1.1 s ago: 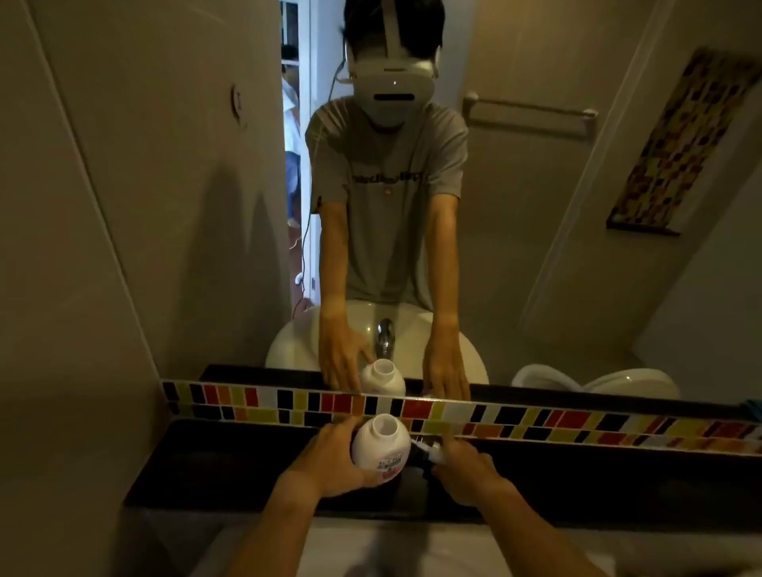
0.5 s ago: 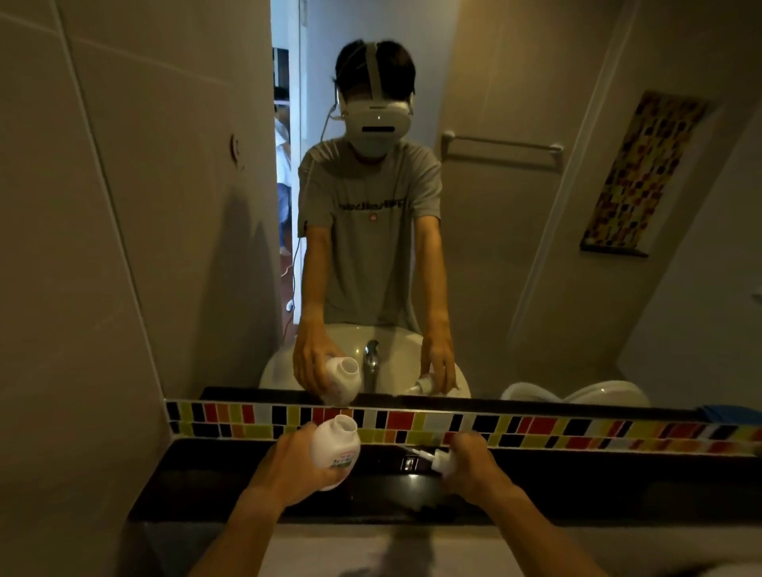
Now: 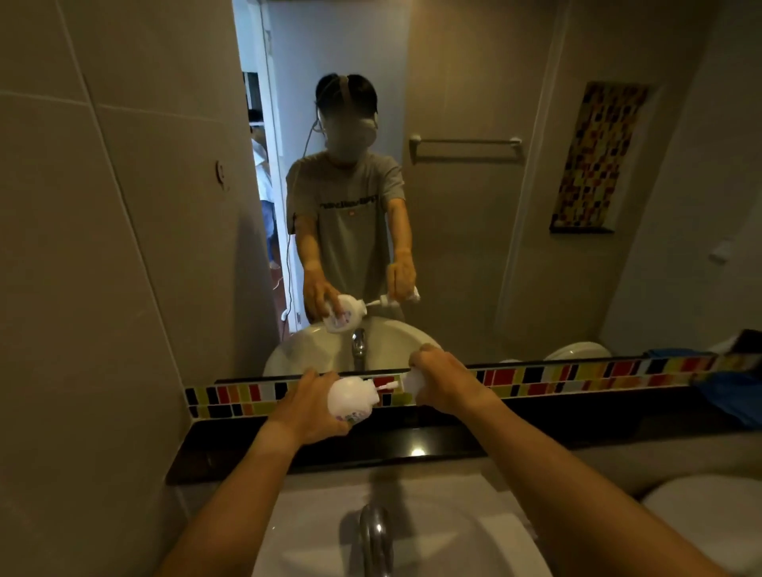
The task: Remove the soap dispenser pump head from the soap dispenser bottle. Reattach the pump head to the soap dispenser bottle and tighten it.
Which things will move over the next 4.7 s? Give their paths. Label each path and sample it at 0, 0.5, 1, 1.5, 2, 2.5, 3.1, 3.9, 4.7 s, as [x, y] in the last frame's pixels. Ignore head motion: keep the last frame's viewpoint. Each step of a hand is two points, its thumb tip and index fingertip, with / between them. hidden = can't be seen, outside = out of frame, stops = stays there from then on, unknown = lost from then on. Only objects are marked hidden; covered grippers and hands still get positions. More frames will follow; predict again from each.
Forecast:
white soap bottle with pink label: [352, 400] [366, 399] [380, 400] [355, 387] [360, 379] [363, 382] [368, 378] [384, 365] [385, 376]
white pump head: [412, 382] [391, 383] [395, 338] [371, 332] [384, 332] [394, 330] [389, 319] [394, 299] [395, 307]
left hand: [351, 427]/[340, 379] [383, 424]/[361, 379] [390, 402]/[384, 393] [372, 387]/[354, 374] [390, 384]/[356, 363] [391, 387]/[361, 365] [379, 370]/[371, 364] [374, 356]/[385, 351] [392, 375]/[388, 361]
right hand: [409, 390]/[411, 370] [387, 393]/[380, 357] [387, 350]/[379, 356] [383, 349]/[381, 347] [376, 346]/[375, 354] [369, 340]/[375, 341] [375, 336]/[370, 338] [412, 282]/[383, 289] [411, 289]/[377, 294]

